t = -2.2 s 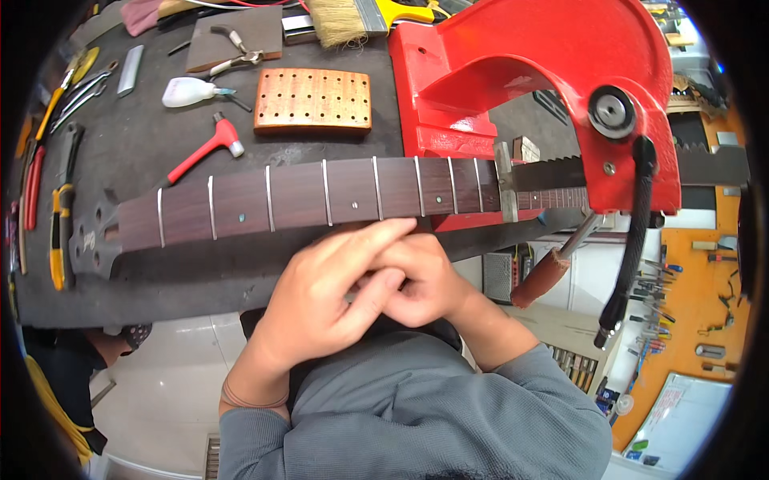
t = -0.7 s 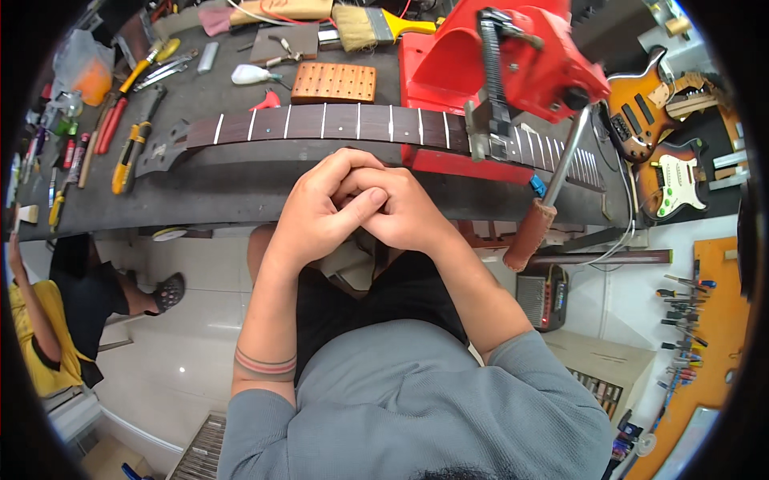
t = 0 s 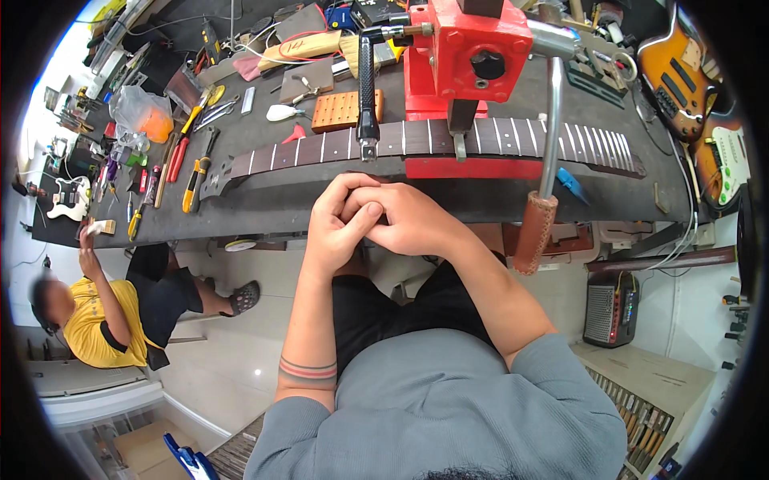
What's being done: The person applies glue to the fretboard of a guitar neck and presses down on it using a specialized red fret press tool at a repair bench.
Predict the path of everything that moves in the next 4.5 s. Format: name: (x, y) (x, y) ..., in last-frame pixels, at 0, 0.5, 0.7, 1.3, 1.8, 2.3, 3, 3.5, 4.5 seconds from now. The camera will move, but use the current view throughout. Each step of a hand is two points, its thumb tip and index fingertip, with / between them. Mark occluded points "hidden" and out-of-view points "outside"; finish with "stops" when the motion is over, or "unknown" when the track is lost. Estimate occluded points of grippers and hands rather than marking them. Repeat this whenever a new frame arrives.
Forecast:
left hand: (378, 205)/(376, 183) (375, 208)/(368, 188) (376, 207)/(366, 187) (406, 190)/(398, 138) (405, 189)/(389, 145) (407, 195)/(394, 149) (388, 171)/(390, 105) (378, 172)/(368, 98) (358, 176)/(356, 122)

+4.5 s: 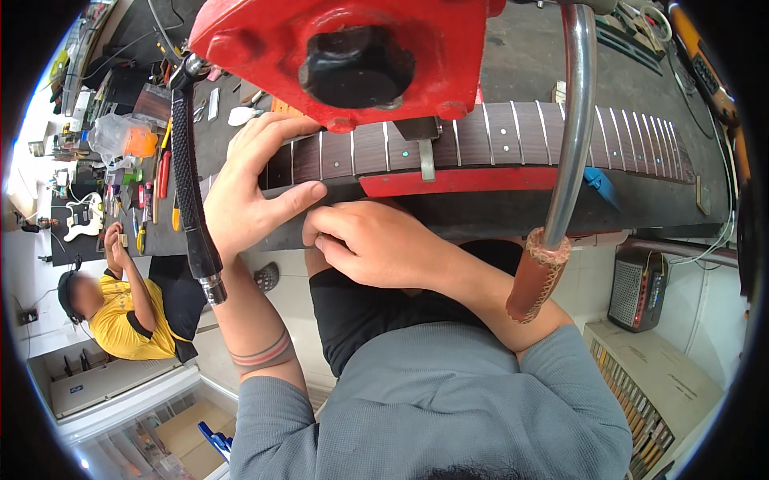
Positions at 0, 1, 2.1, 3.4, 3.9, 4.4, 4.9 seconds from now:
left hand: (318, 193)/(307, 125) (337, 184)/(325, 118) (280, 198)/(270, 140) (249, 192)/(234, 169) (273, 207)/(250, 208) (262, 217)/(234, 225) (250, 225)/(240, 210)
right hand: (323, 244)/(319, 241) (322, 246)/(317, 242) (330, 239)/(325, 236) (340, 232)/(333, 227) (335, 216)/(324, 212) (328, 218)/(316, 210) (328, 233)/(309, 220)

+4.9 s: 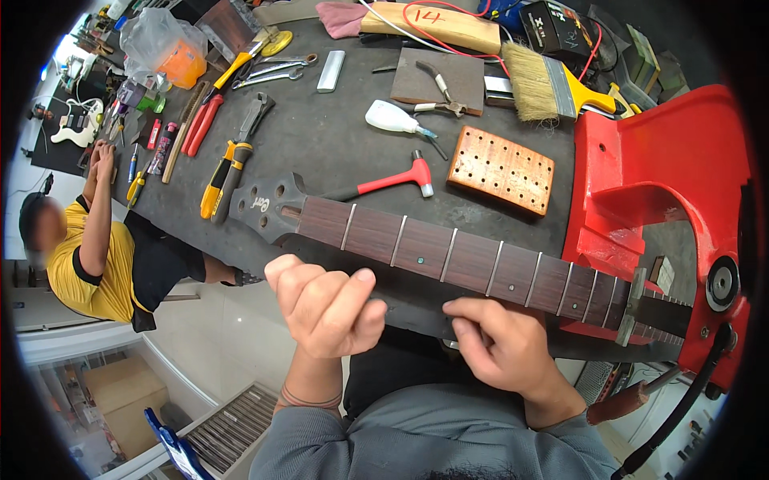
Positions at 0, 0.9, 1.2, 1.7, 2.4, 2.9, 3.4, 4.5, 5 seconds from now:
left hand: (394, 301)/(375, 268) (423, 257)/(410, 186) (415, 271)/(396, 190) (407, 262)/(392, 184) (385, 250)/(381, 219) (378, 250)/(376, 218) (373, 252)/(369, 223) (375, 253)/(377, 222) (377, 254)/(379, 226)
right hand: (459, 322)/(449, 304) (464, 285)/(509, 211) (460, 278)/(501, 207) (451, 272)/(486, 196) (476, 286)/(477, 250) (475, 291)/(475, 257) (474, 297)/(470, 262) (475, 297)/(470, 264) (477, 297)/(480, 265)

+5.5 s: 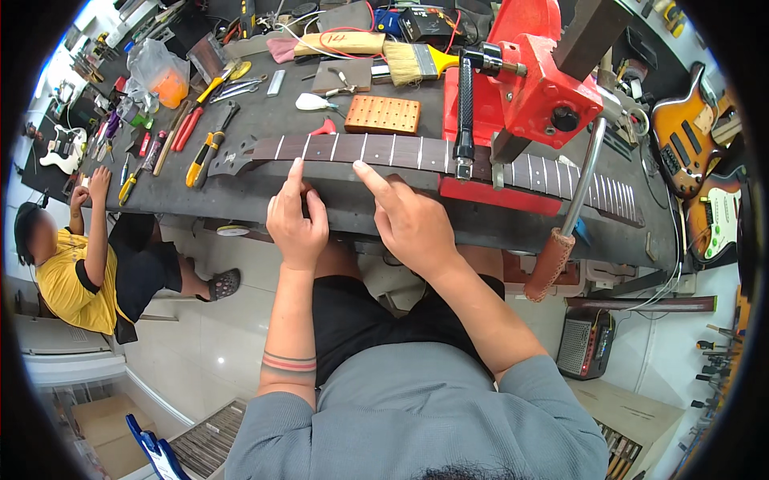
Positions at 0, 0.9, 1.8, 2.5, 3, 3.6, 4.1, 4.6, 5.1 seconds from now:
left hand: (310, 192)/(300, 158) (308, 191)/(301, 158) (309, 190)/(301, 156) (308, 191)/(300, 156) (310, 191)/(303, 156) (309, 191)/(301, 157) (309, 191)/(299, 157) (311, 191)/(302, 160) (327, 195)/(332, 158)

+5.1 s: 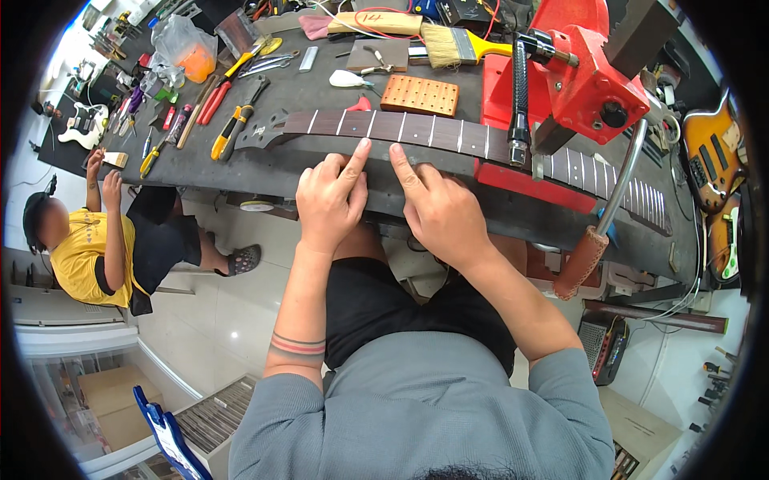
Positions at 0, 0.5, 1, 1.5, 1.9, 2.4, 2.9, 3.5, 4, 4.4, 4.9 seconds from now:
left hand: (358, 174)/(365, 137) (357, 173)/(365, 135) (355, 173)/(362, 134) (380, 175)/(397, 138) (380, 177)/(396, 139) (379, 177)/(395, 139) (383, 177)/(400, 139) stops
right hand: (413, 200)/(393, 144) (410, 200)/(393, 142) (411, 200)/(398, 142) (415, 204)/(423, 144) stops

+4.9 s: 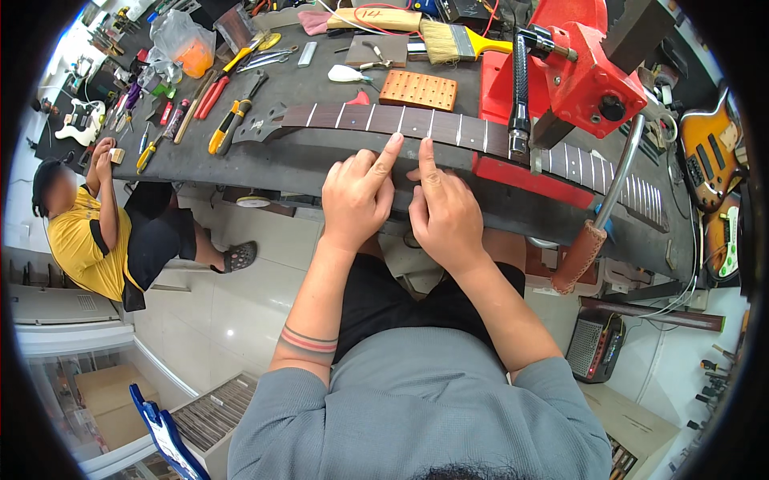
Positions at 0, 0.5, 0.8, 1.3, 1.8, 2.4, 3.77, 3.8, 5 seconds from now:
right hand: (421, 192)/(426, 137) (421, 192)/(426, 136) (421, 193)/(428, 136) (417, 198)/(430, 135) (405, 203)/(429, 142) (396, 198)/(427, 138) stops

